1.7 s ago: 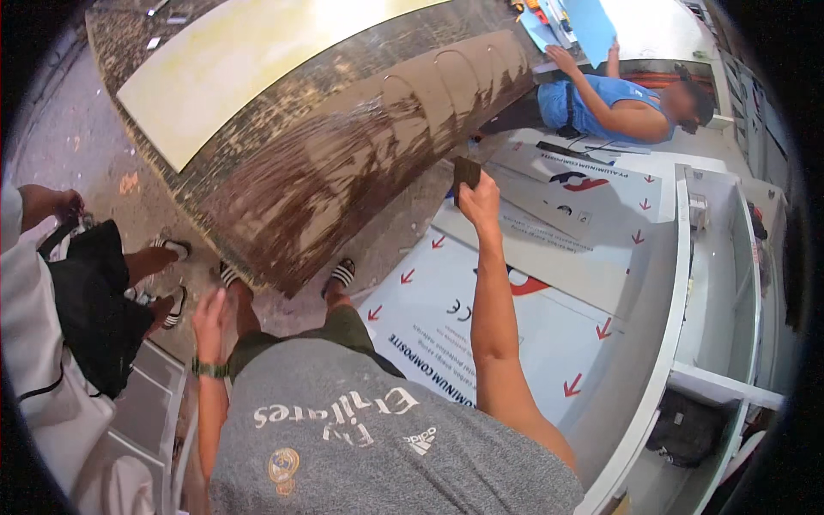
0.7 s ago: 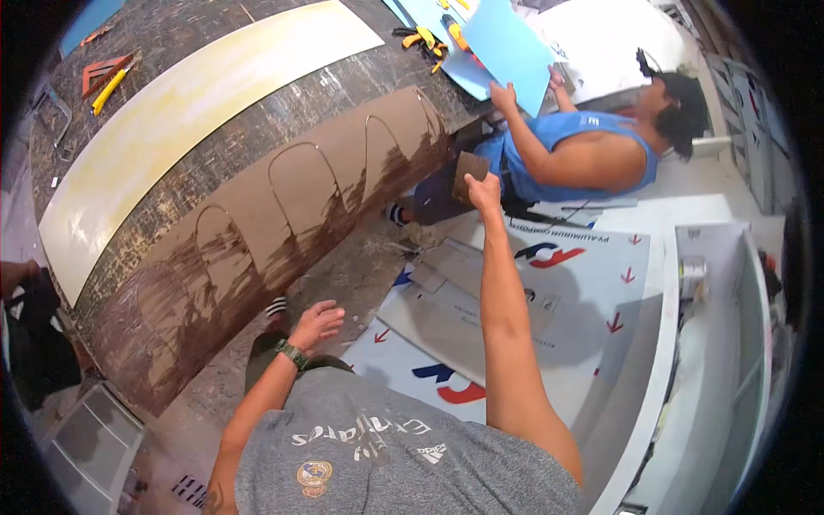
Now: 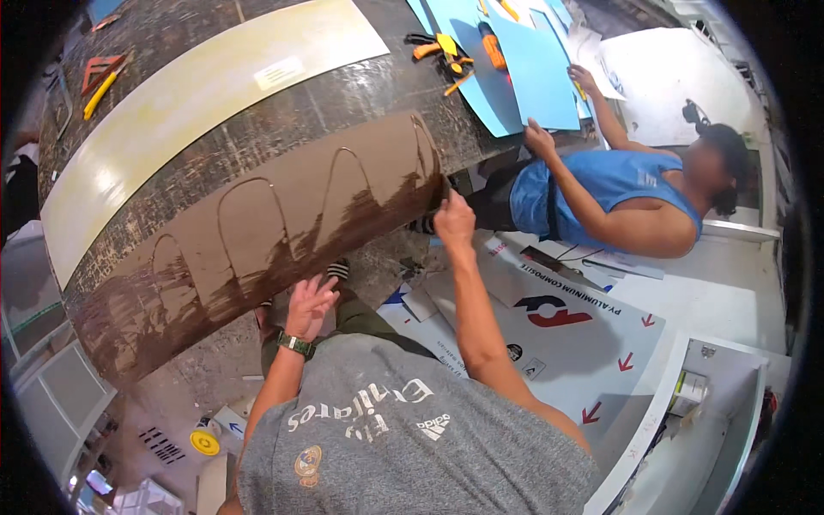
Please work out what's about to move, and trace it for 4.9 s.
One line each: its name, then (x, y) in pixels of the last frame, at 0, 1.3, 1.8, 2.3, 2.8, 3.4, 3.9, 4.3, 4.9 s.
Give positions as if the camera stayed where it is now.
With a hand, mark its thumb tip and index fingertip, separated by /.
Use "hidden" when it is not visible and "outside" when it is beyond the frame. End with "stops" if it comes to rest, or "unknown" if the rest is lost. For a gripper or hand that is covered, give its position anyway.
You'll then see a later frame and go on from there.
small blue and brown spreader card: (444, 188) (414, 103) (409, 108) (413, 106) (295, 147) (269, 151) (216, 219) (373, 147) (154, 284)
left hand: (322, 305)/(314, 291) (292, 283)/(291, 283) (214, 334)/(214, 327) (222, 339)/(221, 324) (225, 339)/(222, 318) (227, 340)/(219, 316) (233, 338)/(222, 313) (226, 342)/(216, 317) (223, 349)/(215, 321)
right hand: (446, 204)/(446, 193) (424, 113)/(422, 109) (419, 121)/(420, 118) (419, 117)/(419, 115) (306, 169)/(305, 158) (278, 173)/(267, 144) (229, 239)/(223, 226) (370, 167)/(372, 151) (188, 287)/(181, 278)

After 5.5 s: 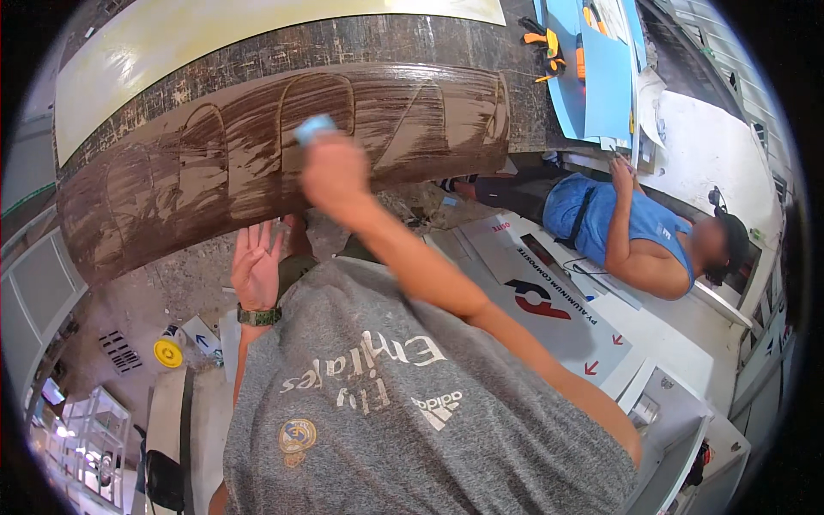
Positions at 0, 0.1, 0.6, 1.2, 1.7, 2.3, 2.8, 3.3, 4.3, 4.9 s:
small blue and brown spreader card: (314, 130) (218, 166) (540, 143) (510, 73) (510, 77) (514, 78) (522, 78) (411, 70) (486, 70) (511, 61)
left hand: (255, 251)/(252, 220) (254, 254)/(250, 224) (260, 234)/(266, 214) (257, 230)/(266, 223) (407, 194)/(408, 169) (443, 185)/(438, 164) (440, 186)/(436, 166) (449, 185)/(423, 160) (506, 167)/(497, 169) (510, 164)/(500, 167)
right hand: (316, 161)/(314, 152) (243, 181)/(242, 173) (538, 155)/(538, 148) (519, 85)/(508, 71) (524, 89)/(513, 75) (527, 84)/(513, 77) (537, 85)/(519, 73) (425, 63)/(398, 73) (498, 61)/(481, 66) (526, 66)/(509, 58)

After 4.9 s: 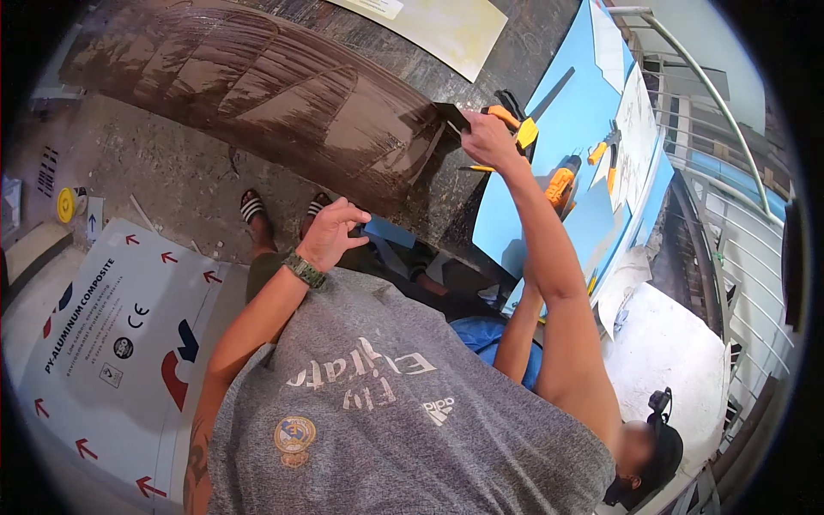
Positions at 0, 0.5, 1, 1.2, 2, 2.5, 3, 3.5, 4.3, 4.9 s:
small blue and brown spreader card: (453, 118) (454, 124) (451, 125) (435, 138) (410, 176) (426, 156) (409, 188) (403, 183) (402, 165) (415, 204)
left hand: (359, 217)/(343, 213) (366, 216)/(354, 214) (361, 207)/(358, 210) stops
right hand: (468, 131)/(453, 115) (465, 139)/(445, 118) (463, 153)/(446, 134) (456, 158)/(443, 142) (438, 182)/(413, 163) (454, 161)/(436, 147) (435, 194)/(418, 180) (428, 183)/(403, 170) (434, 172)/(409, 162) (433, 213)/(414, 196)

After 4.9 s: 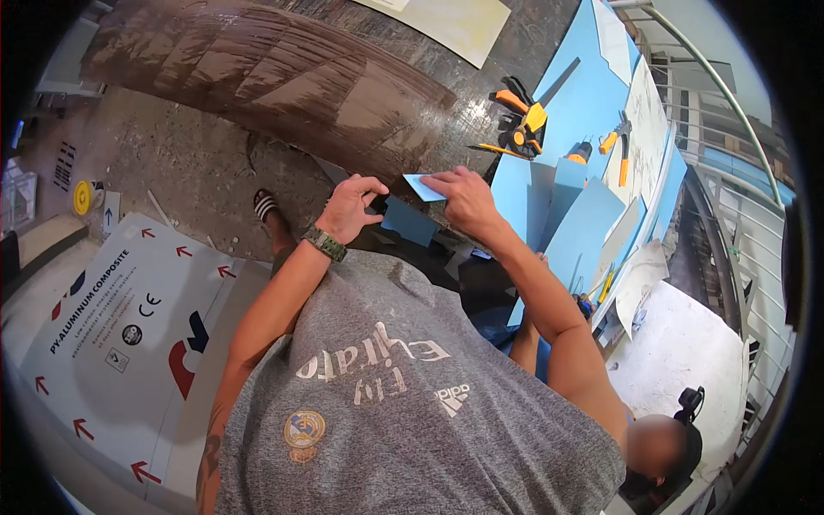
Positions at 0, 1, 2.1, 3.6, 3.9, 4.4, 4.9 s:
small blue and brown spreader card: (426, 187) (415, 151) (440, 143) (238, 19) outside outside (232, 15)
left hand: (374, 184)/(370, 184) (339, 176)/(346, 180) (119, 72)/(127, 86) (94, 45)/(101, 43) (93, 44)/(100, 43) (95, 48)/(102, 43) (93, 51)/(100, 45)
right hand: (445, 196)/(426, 178) (414, 174)/(411, 153) (428, 153)/(439, 151) (227, 26)/(238, 32) (183, 2)/(195, 1) (157, 4)/(157, 12) (219, 22)/(228, 28)

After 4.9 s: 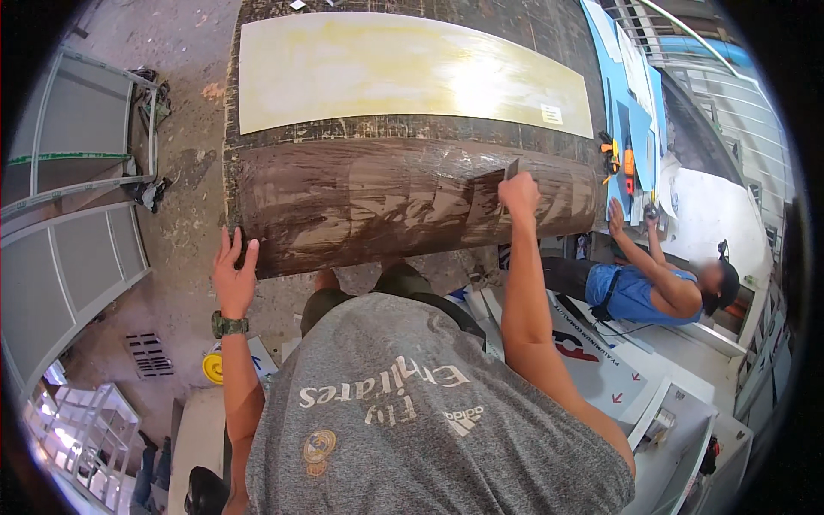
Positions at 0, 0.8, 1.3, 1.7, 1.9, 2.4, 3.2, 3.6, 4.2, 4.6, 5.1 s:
small blue and brown spreader card: (511, 171) (542, 186) (515, 195) (500, 169) (544, 169) (517, 148) (548, 258) (548, 240) (598, 222) (580, 196) (565, 155)
left hand: (254, 247)/(238, 232) (257, 246)/(239, 229) (255, 249)/(234, 232) (250, 249)/(230, 233) (251, 244)/(233, 229) (248, 249)/(229, 234) (212, 237)/(206, 227) (230, 263)/(233, 258) (228, 258)/(231, 269) (231, 264)/(233, 264) (242, 259)/(245, 253)
right hand: (509, 182)/(513, 183) (540, 198)/(539, 190) (507, 214)/(512, 194) (495, 188)/(492, 176) (545, 180)/(544, 178) (516, 170)/(511, 154) (552, 253)/(546, 250) (556, 237)/(549, 233) (596, 225)/(593, 227) (580, 204)/(578, 201) (572, 168)/(570, 169)

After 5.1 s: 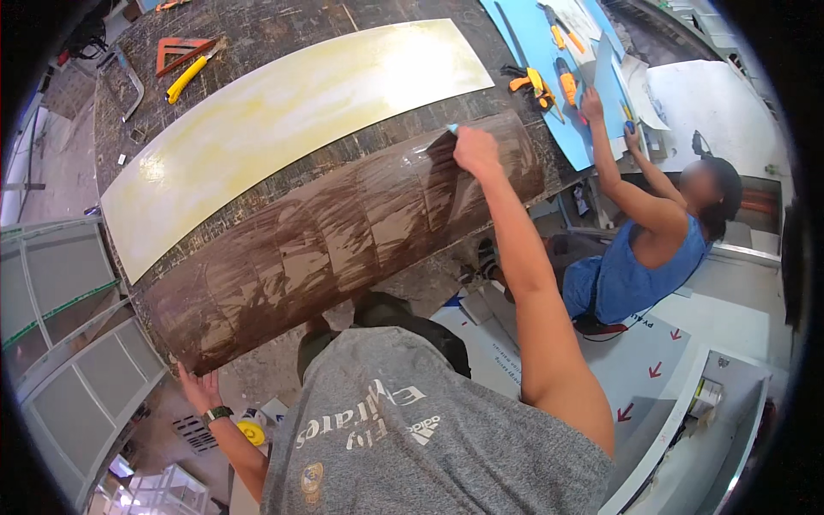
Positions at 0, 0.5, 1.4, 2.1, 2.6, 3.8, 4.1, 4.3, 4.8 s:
small blue and brown spreader card: (455, 130) (511, 114) (413, 141) (200, 239) (401, 210) (202, 372) (207, 301) (305, 273) (517, 224)
left hand: (179, 367)/(188, 358) (179, 375)/(178, 367) (181, 372)/(187, 363) (194, 373)/(187, 360) (183, 380)/(184, 368) (267, 346)/(263, 335) (262, 354)/(255, 338) (253, 362)/(248, 350) (266, 426)/(265, 418)
right hand: (469, 141)/(472, 143) (515, 125)/(517, 124) (426, 158)/(429, 156) (214, 270)/(218, 262) (395, 219)/(400, 210) (207, 359)/(202, 353) (232, 309)/(208, 302) (322, 283)/(302, 270) (516, 238)/(515, 228)

